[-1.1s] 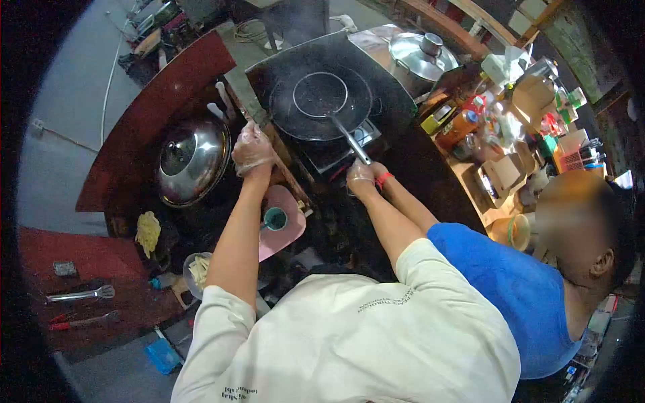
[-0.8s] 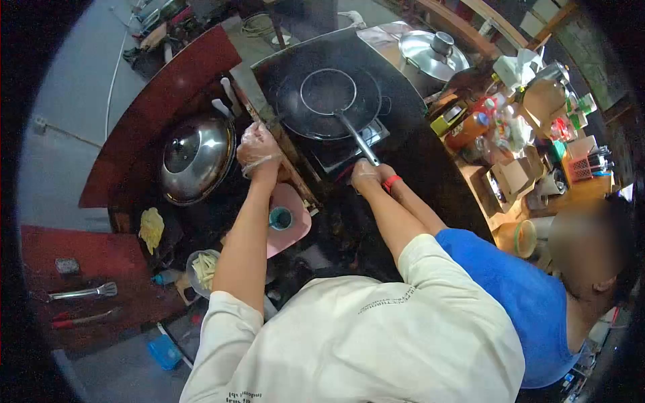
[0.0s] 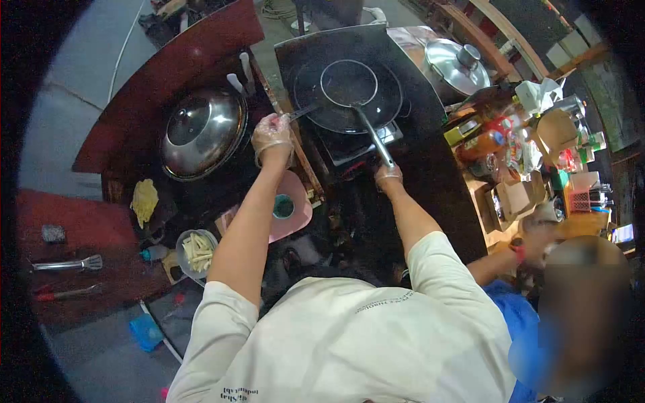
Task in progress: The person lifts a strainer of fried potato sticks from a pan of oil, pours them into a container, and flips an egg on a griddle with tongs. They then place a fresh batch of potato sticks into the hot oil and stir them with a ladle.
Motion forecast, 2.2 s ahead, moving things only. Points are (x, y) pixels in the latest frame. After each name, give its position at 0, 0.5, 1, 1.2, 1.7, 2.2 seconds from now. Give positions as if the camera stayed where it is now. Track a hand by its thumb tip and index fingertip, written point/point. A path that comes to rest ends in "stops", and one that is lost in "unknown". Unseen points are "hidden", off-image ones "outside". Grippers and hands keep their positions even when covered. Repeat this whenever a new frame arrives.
metal mesh strainer with long handle: (354, 98) (354, 98) (352, 99) (346, 95) (366, 76) (385, 80)
left hand: (286, 117)/(277, 117) (267, 180)/(249, 164) (237, 277)/(233, 270) (233, 263)/(230, 256) (256, 181)/(252, 171) (288, 106)/(282, 111)
right hand: (377, 165)/(384, 165) (375, 176)/(372, 177) (377, 135)/(361, 146) (369, 138)/(358, 143) (396, 151)/(392, 153) (405, 146)/(410, 151)

